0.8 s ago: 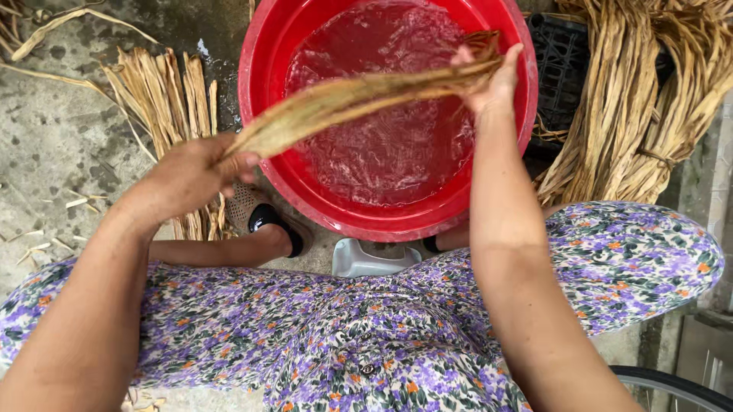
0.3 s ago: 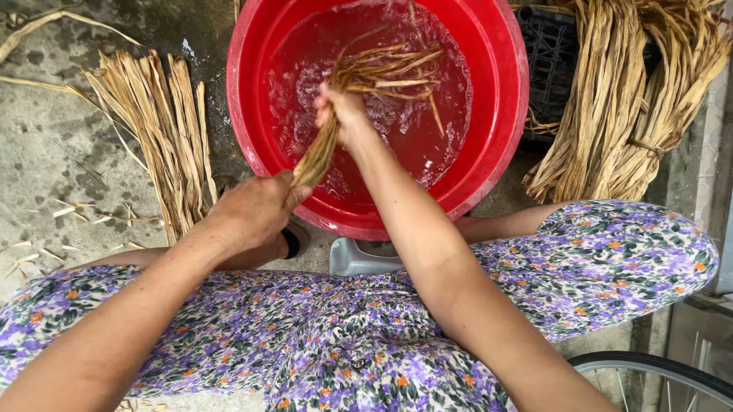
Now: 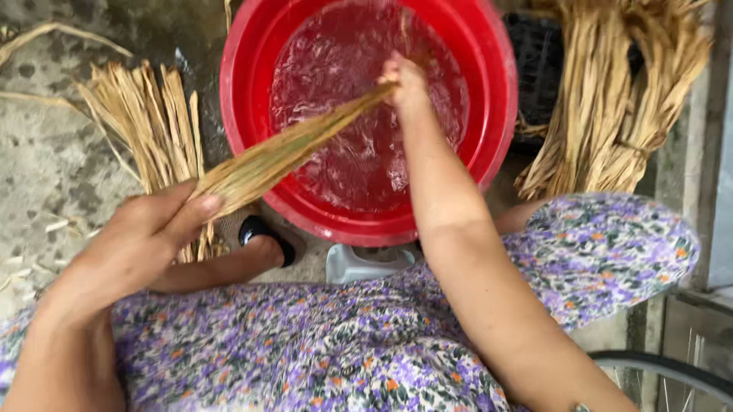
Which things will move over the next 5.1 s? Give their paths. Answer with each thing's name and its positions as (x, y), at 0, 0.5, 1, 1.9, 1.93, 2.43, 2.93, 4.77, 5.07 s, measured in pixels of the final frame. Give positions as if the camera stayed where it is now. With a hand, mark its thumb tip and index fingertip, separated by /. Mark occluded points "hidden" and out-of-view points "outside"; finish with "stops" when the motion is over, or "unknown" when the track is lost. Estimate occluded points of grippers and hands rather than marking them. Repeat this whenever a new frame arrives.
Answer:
bunch of dried plant stalks: (332, 121) (324, 39) (325, 47) (291, 112) (292, 110) (452, 93) (615, 76) hidden hidden
left hand: (221, 198)/(228, 194) (288, 157)/(283, 151) (344, 162)/(340, 166) (279, 78)/(285, 76) (276, 76)/(284, 75) (297, 74)/(317, 79) (316, 92)/(331, 96) (182, 161)/(155, 166) (205, 165)/(157, 167)
right hand: (396, 52)/(387, 51) (408, 72)/(399, 80) (330, 139)/(335, 155) (389, 162)/(404, 167) (407, 151)/(422, 159) (530, 134)/(529, 137) (600, 120)/(605, 122) unknown

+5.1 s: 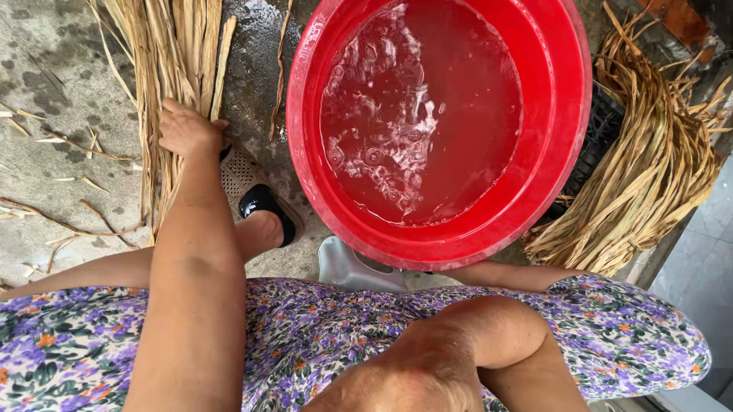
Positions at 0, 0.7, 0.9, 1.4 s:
bunch of dried plant stalks: (190, 55) (203, 55) (199, 52) (167, 9)
left hand: (228, 126)/(169, 109) (212, 127)/(190, 108) (217, 123)/(188, 107) (197, 33)/(190, 37)

